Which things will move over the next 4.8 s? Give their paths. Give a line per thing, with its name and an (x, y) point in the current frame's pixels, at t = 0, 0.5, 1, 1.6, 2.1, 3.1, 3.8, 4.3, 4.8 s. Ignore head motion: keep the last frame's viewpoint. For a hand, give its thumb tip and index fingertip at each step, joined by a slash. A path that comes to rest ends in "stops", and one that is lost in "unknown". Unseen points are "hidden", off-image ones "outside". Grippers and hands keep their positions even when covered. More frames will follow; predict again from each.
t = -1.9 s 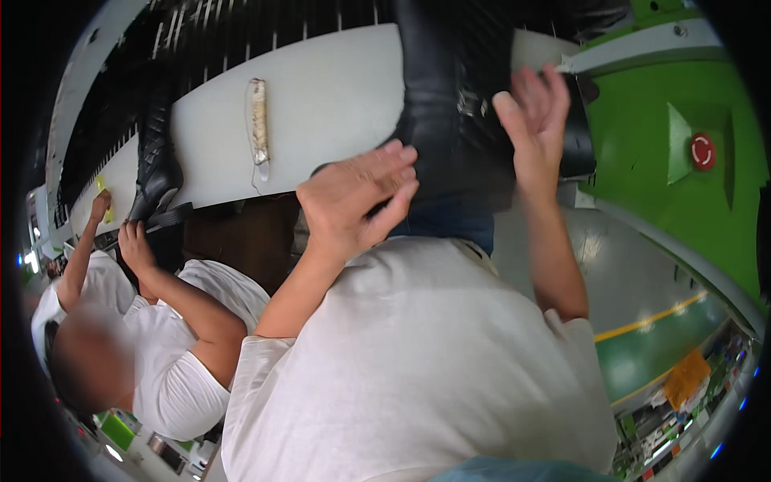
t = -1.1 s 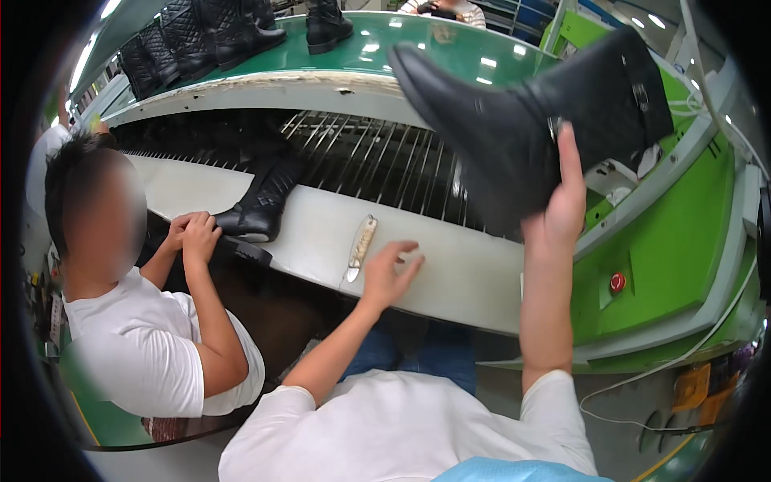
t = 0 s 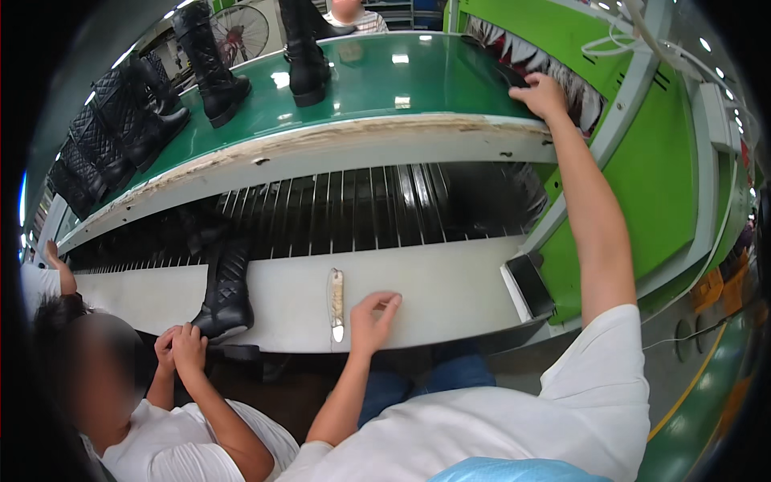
black rubber boot sole: (500, 70) (388, 282) (393, 297) (408, 291) stops
black leather boot with buckles: hidden hidden (447, 187) (436, 218) (498, 263) (483, 273) (498, 288) (501, 350) (502, 351)
left hand: (397, 300)/(396, 297) (384, 330)/(348, 295) (422, 355)/(397, 322) (460, 233)/(441, 202) (482, 298)/(455, 183) (485, 216)/(503, 206) (612, 334)/(605, 325) (504, 275)/(495, 235) (456, 252)/(434, 215)
right hand: (509, 91)/(524, 78) (439, 236)/(435, 201) (462, 205)/(461, 196) (465, 217)/(462, 205) (515, 259)/(512, 270) (503, 231)/(498, 256) (476, 262)/(455, 271) (497, 305)/(477, 275) (512, 313)/(465, 296)

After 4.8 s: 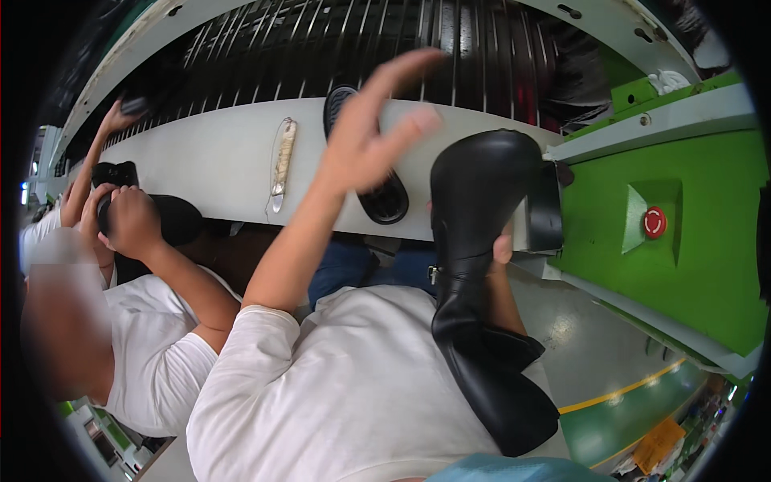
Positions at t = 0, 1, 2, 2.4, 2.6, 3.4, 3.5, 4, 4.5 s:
black rubber boot sole: (371, 169) (382, 100) (391, 115) (392, 119) (398, 121) (385, 145) (371, 134) (412, 174) (405, 199)
black leather boot with buckles: (476, 283) (420, 266) (412, 272) (408, 272) (414, 277) (424, 303) (424, 296) (453, 295) (449, 307)
left hand: (448, 125)/(434, 59) (382, 161)/(397, 77) (399, 178)/(399, 97) (396, 181)/(395, 95) (390, 187)/(396, 99) (409, 269)/(373, 157) (385, 270)/(309, 151) (348, 275)/(334, 170) (350, 276)/(346, 207)
right hand: (507, 242)/(457, 183) (453, 233)/(403, 195) (447, 240)/(393, 208) (446, 243)/(392, 208) (447, 246)/(393, 209) (462, 230)/(440, 191) (441, 226)/(450, 190) (493, 226)/(494, 215) (483, 240)/(476, 219)

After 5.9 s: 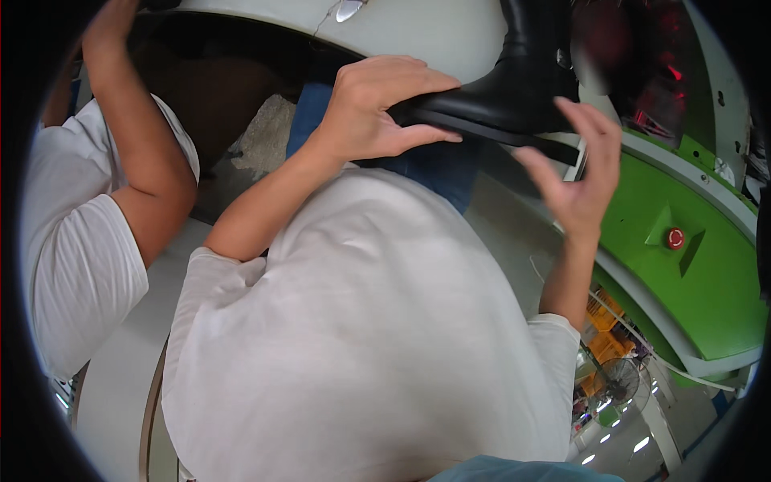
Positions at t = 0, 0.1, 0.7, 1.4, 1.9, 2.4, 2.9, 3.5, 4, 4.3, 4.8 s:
black rubber boot sole: (488, 133) (479, 133) (481, 126) (505, 140) (511, 132) (578, 134) (648, 142) (649, 144) (661, 152) (623, 156) (513, 143)
black leather boot with buckles: (524, 72) (527, 76) (530, 66) (543, 84) (536, 66) (646, 142) (610, 62) (628, 79) (634, 93) (601, 60) (530, 53)
left hand: (448, 134)/(452, 84) (445, 139)/(457, 84) (450, 133)/(465, 84) (492, 147)/(513, 103) (476, 130)/(486, 86) (633, 200)/(747, 196) (612, 121)/(647, 49) (618, 128)/(655, 68) (610, 139)/(658, 88) (563, 101)/(641, 70) (476, 98)/(517, 53)
right hand: (519, 147)/(559, 101) (478, 147)/(499, 111) (479, 139)/(494, 97) (503, 147)/(526, 136) (574, 85)/(557, 79) (634, 173)/(668, 114) (672, 143)/(646, 93) (661, 132)/(643, 99) (672, 156)/(650, 117) (572, 176)/(636, 94) (520, 151)/(583, 114)

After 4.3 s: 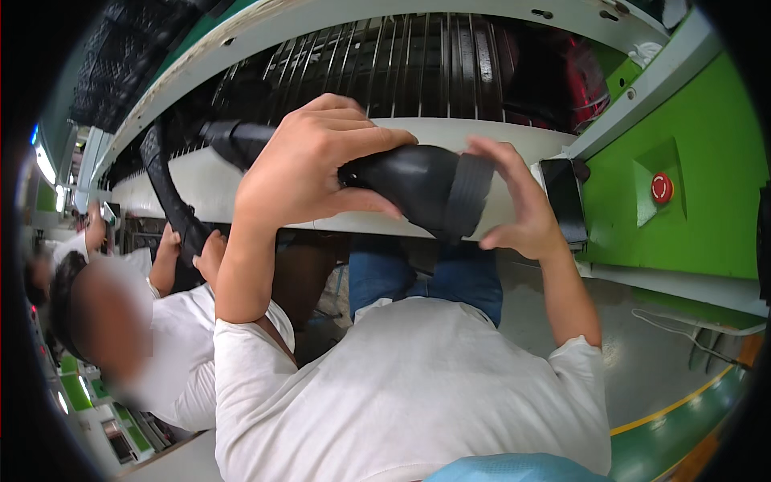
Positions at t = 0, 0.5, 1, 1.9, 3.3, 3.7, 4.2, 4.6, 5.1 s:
black rubber boot sole: (470, 196) (442, 241) (439, 248) (501, 244) (421, 247) (424, 251) (437, 249) (447, 247) (422, 272)
black leather boot with buckles: (373, 175) (414, 176) (427, 199) (423, 187) (440, 195) (448, 197) (447, 187) (448, 189) (454, 176)
left hand: (381, 212)/(408, 141) (388, 231)/(401, 185) (424, 259)/(412, 198) (493, 256)/(497, 200) (397, 252)/(378, 213) (432, 259)/(424, 217) (435, 247)/(423, 218) (434, 248)/(418, 222) (361, 252)/(372, 220)
right hand: (459, 239)/(472, 135) (474, 240)/(487, 179) (476, 250)/(476, 233) (509, 247)/(509, 238) (460, 254)/(457, 230) (452, 250)/(447, 241) (452, 251)/(451, 224) (456, 262)/(466, 218) (467, 207)/(478, 182)

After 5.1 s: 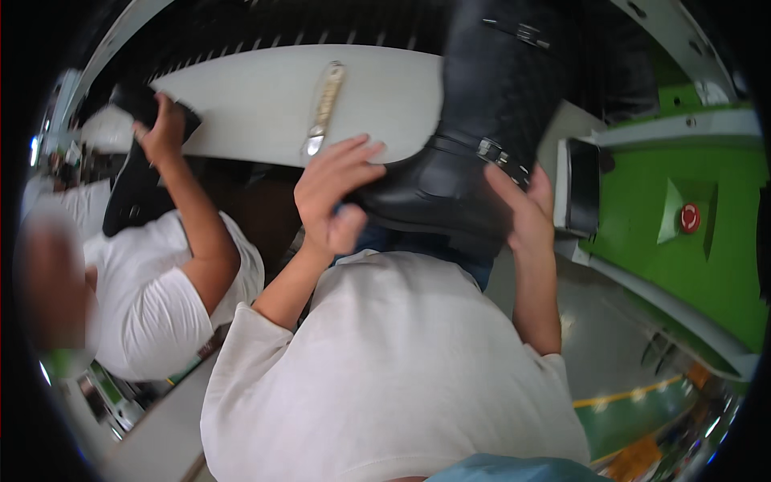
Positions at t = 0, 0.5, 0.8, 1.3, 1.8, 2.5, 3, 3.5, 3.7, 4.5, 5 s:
black rubber boot sole: (428, 233) (401, 236) (384, 61) hidden hidden hidden hidden hidden hidden hidden hidden
black leather boot with buckles: (482, 133) (521, 209) (576, 78) hidden hidden hidden hidden hidden hidden hidden hidden
black rubber boot sole: hidden hidden hidden hidden hidden hidden (441, 145) (395, 120) (393, 105) stops
black leather boot with buckles: hidden hidden hidden hidden hidden hidden hidden (541, 46) (526, 22) (528, 123) (561, 173)
left hand: (367, 207)/(376, 166) (283, 106)/(355, 128) (293, 59)/(320, 22) (412, 139)/(412, 132) (404, 137)/(404, 132) (415, 143)/(411, 140) (426, 125)/(438, 63) (388, 105)/(369, 75) (455, 133)/(438, 83) (552, 148)/outside (625, 148)/(650, 133)
right hand: (486, 168)/(498, 141) (514, 238)/(514, 198) (571, 147)/(557, 85) unknown

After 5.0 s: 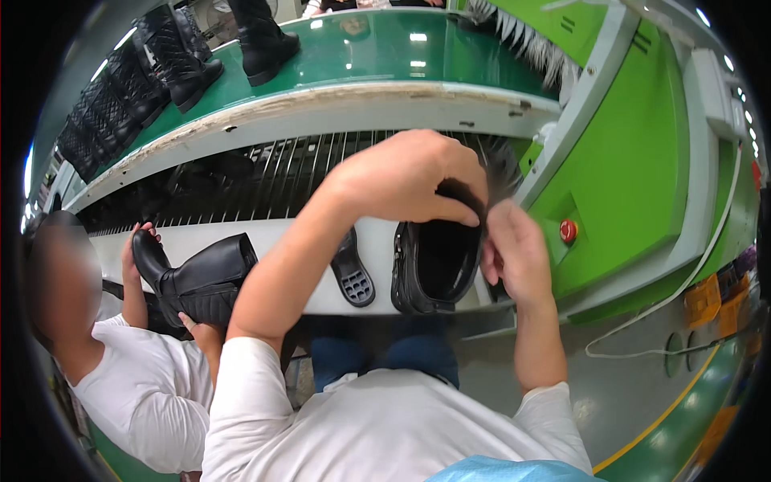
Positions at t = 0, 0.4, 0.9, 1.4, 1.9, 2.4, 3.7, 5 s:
black rubber boot sole: (349, 263) (349, 263) (349, 263) (349, 263) (349, 263) (349, 263) (348, 250) (368, 223)
black leather boot with buckles: (436, 253) (401, 246) (421, 240) (462, 287) (444, 317) (434, 309) (444, 317) (409, 333)
left hand: (463, 219)/(475, 200) (430, 192)/(441, 187) (417, 172)/(445, 179) (531, 372)/(551, 294) (449, 233)/(445, 201) (430, 232)/(426, 200) (343, 197)/(341, 191) (392, 256)/(381, 206)
right hand: (492, 208)/(485, 231) (439, 239)/(441, 262) (437, 254)/(441, 256) (449, 237)/(440, 227) (451, 269)/(443, 241) (451, 279)/(421, 262) (459, 265)/(419, 260) (431, 300)/(387, 294)

